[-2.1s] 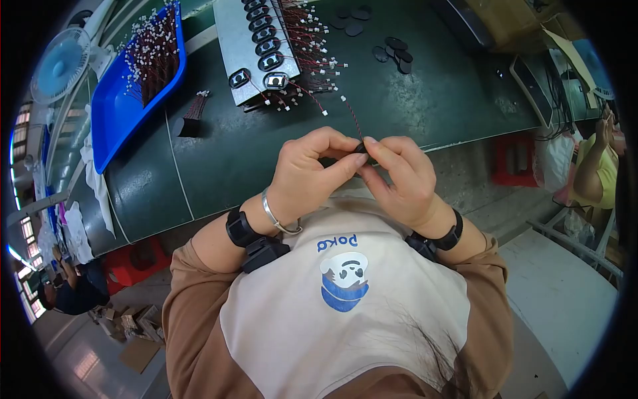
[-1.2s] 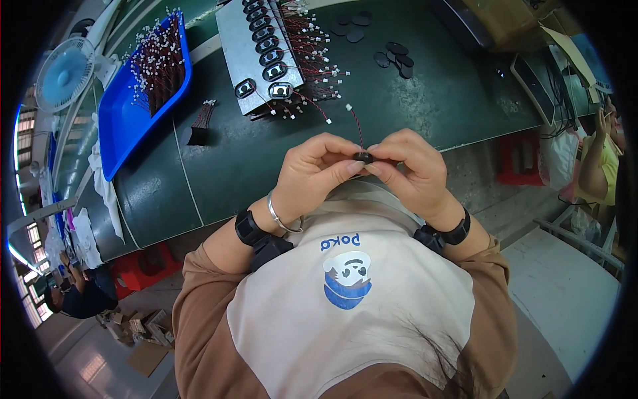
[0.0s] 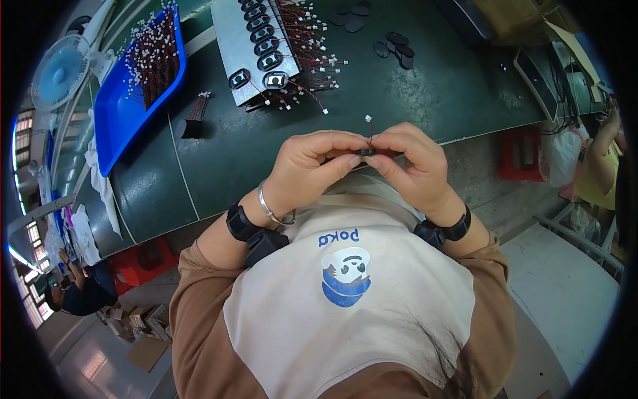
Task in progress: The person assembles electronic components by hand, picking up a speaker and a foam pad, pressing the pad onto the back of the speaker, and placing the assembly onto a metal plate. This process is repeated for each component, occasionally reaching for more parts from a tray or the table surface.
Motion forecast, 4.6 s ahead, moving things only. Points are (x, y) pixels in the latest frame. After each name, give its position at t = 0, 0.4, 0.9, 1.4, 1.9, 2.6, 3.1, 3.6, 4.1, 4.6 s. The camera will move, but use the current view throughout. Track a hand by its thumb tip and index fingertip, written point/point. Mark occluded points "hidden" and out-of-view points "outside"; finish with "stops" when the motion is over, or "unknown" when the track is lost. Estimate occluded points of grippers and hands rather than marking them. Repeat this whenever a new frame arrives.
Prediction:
oval speaker with black pad and red wire: (367, 152) (370, 147) (375, 148) (370, 145) (354, 155) (351, 164) (362, 161) (304, 163) (191, 127) hidden
left hand: (354, 160)/(363, 144) (359, 160)/(363, 147) (360, 157)/(361, 151) (356, 155)/(360, 140) (343, 161)/(350, 149) (341, 172)/(343, 163) (350, 176)/(351, 163) (293, 175)/(294, 158) (183, 129)/(186, 122) (214, 146)/(211, 124)
right hand: (371, 161)/(374, 140) (382, 151)/(380, 142) (384, 152)/(383, 144) (372, 155)/(379, 148) (358, 171)/(370, 159) (362, 183)/(368, 171) (364, 168)/(372, 165) (352, 165)/(354, 151) (425, 99)/(425, 98) (432, 97)/(433, 96)

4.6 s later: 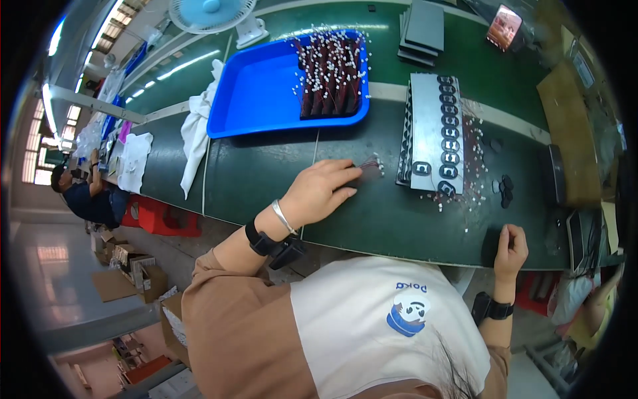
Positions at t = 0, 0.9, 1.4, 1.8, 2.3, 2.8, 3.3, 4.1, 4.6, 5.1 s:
stack of black speakers with red wires: (353, 173) (348, 179) (282, 71) (299, 68) hidden hidden hidden hidden hidden hidden
oval speaker with red wire: (422, 169) (422, 169) (422, 169) (422, 169) (422, 169) (416, 165) (414, 232) (446, 251) stops
left hand: (349, 186)/(356, 167) (346, 190)/(356, 154) (292, 79)/(275, 54) (304, 83)/(293, 56) (270, 71)/(263, 50) (415, 177)/(422, 162) (412, 234)/(422, 215) (448, 252)/(454, 246) (444, 260)/(450, 255) (446, 259)/(453, 254)
right hand: (507, 227)/(507, 227) (506, 224)/(507, 224) (509, 225)/(509, 224) (508, 225)/(507, 226) (511, 227)/(512, 227) (485, 233)/(487, 230) (470, 263)/(477, 253) (456, 262)/(462, 258) (455, 264)/(459, 261) (456, 269)/(460, 263)

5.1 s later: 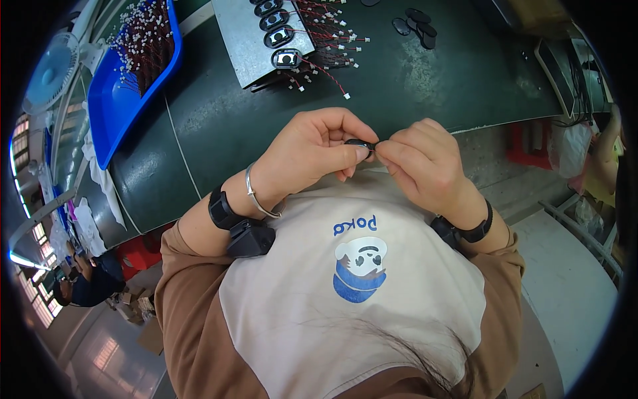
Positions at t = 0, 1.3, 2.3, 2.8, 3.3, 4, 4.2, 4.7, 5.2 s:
oval speaker with red wire: (359, 149) (356, 162) (352, 153) (352, 155) (352, 155) (353, 153) (353, 155) (353, 152) (359, 140)
black oval foam pad: hidden hidden (417, 65) (406, 78) (408, 86) (389, 82) (390, 83) (404, 92) (405, 97)
left hand: (364, 152)/(374, 141) (348, 162)/(366, 149) (341, 158)/(360, 142) (342, 159)/(360, 143) (343, 158)/(362, 142) (343, 158)/(361, 142) (344, 158)/(362, 142) (346, 157)/(362, 141) (351, 144)/(370, 130)
right hand: (390, 159)/(387, 150) (395, 129)/(399, 97) (426, 71)/(427, 55) (397, 84)/(408, 74) (418, 91)/(410, 80) (396, 97)/(399, 70) (391, 96)/(399, 73) (412, 107)/(420, 83) (410, 110)/(410, 85)

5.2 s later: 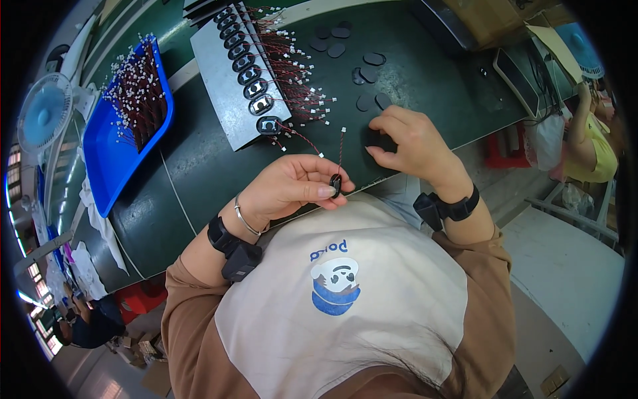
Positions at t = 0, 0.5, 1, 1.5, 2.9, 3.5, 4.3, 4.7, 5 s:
oval speaker with red wire: (336, 185) (345, 176) (347, 160) (354, 160) (346, 161) (351, 164) (230, 185) stops
black oval foam pad: (373, 139) (360, 160) (371, 157) (356, 160) (346, 159) (351, 162) hidden hidden hidden
left hand: (329, 189)/(344, 174) (337, 181)/(358, 163) (336, 159)/(356, 148) (338, 153)/(353, 150) (340, 166)/(338, 157) (345, 170)/(342, 161) (230, 181)/(229, 175) (240, 147)/(240, 129) (269, 135)/(273, 118)
right hand: (379, 149)/(376, 128) (365, 177)/(366, 151) (370, 177)/(370, 141) (361, 173)/(358, 141) (356, 172)/(358, 150) (355, 167)/(363, 166) (361, 158)/(362, 153) unknown

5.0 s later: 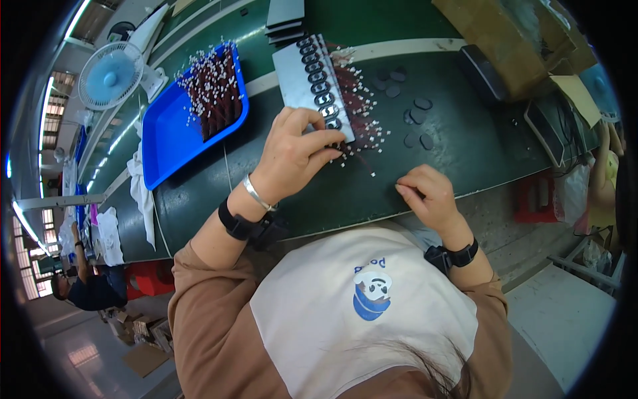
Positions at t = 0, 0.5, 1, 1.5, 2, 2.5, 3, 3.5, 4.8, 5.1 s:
oval speaker with red wire: (336, 141) (362, 204) (379, 206) (378, 208) (378, 208) (376, 206) (379, 223) (373, 213) (383, 194) (384, 196)
black oval foam pad: (411, 140) (411, 140) (411, 140) (411, 140) (411, 140) (411, 140) (411, 140) (410, 144) (394, 197) (389, 196)
left hand: (331, 154)/(338, 140) (365, 203)/(367, 191) (377, 204)/(385, 199) (379, 210)/(386, 204) (378, 205)/(382, 201) (377, 205)/(381, 197) (373, 215)/(382, 208) (365, 213)/(383, 206) (375, 191)/(387, 184) (376, 192)/(386, 186)
right hand: (403, 188)/(404, 184) (407, 215)/(414, 190) (396, 214)/(396, 207) (395, 214)/(396, 208) (398, 217)/(394, 207) (396, 216)/(396, 205) (388, 231)/(390, 212) (412, 152)/(420, 136) (393, 213)/(397, 184) (389, 212)/(391, 182)

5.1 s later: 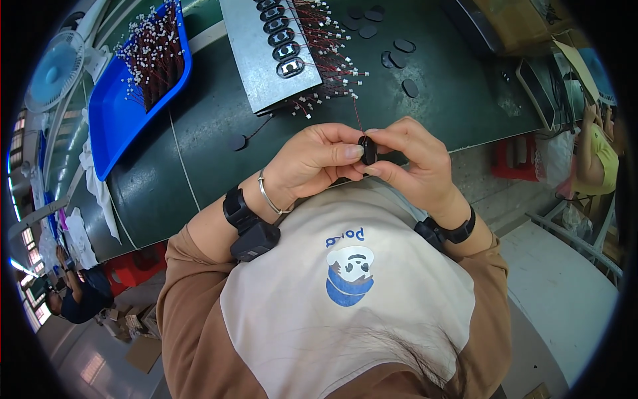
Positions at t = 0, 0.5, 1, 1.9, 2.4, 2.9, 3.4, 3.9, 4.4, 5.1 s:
oval speaker with red wire: (364, 151) (366, 150) (367, 154) (364, 153) (351, 159) (336, 154) (353, 149) (354, 152) (308, 169) (243, 139)
black oval foam pad: (370, 151) (369, 150) (369, 154) (364, 152) (351, 159) hidden hidden hidden hidden (242, 138)
left hand: (353, 146)/(364, 138) (356, 145)/(366, 140) (359, 152)/(369, 147) (354, 160)/(353, 151) (339, 167)/(337, 157) (330, 165)/(326, 158) (344, 159)/(342, 147) (350, 160)/(342, 149) (305, 171)/(303, 164) (239, 145)/(241, 135)
right hand: (370, 169)/(372, 134) (370, 168)/(372, 134) (370, 168)/(372, 136) (363, 162)/(375, 153) (356, 171)/(355, 151) (350, 157)/(359, 151) (367, 159)/(379, 156) (371, 164)/(379, 153) (411, 129)/(417, 130) (427, 120)/(430, 124)

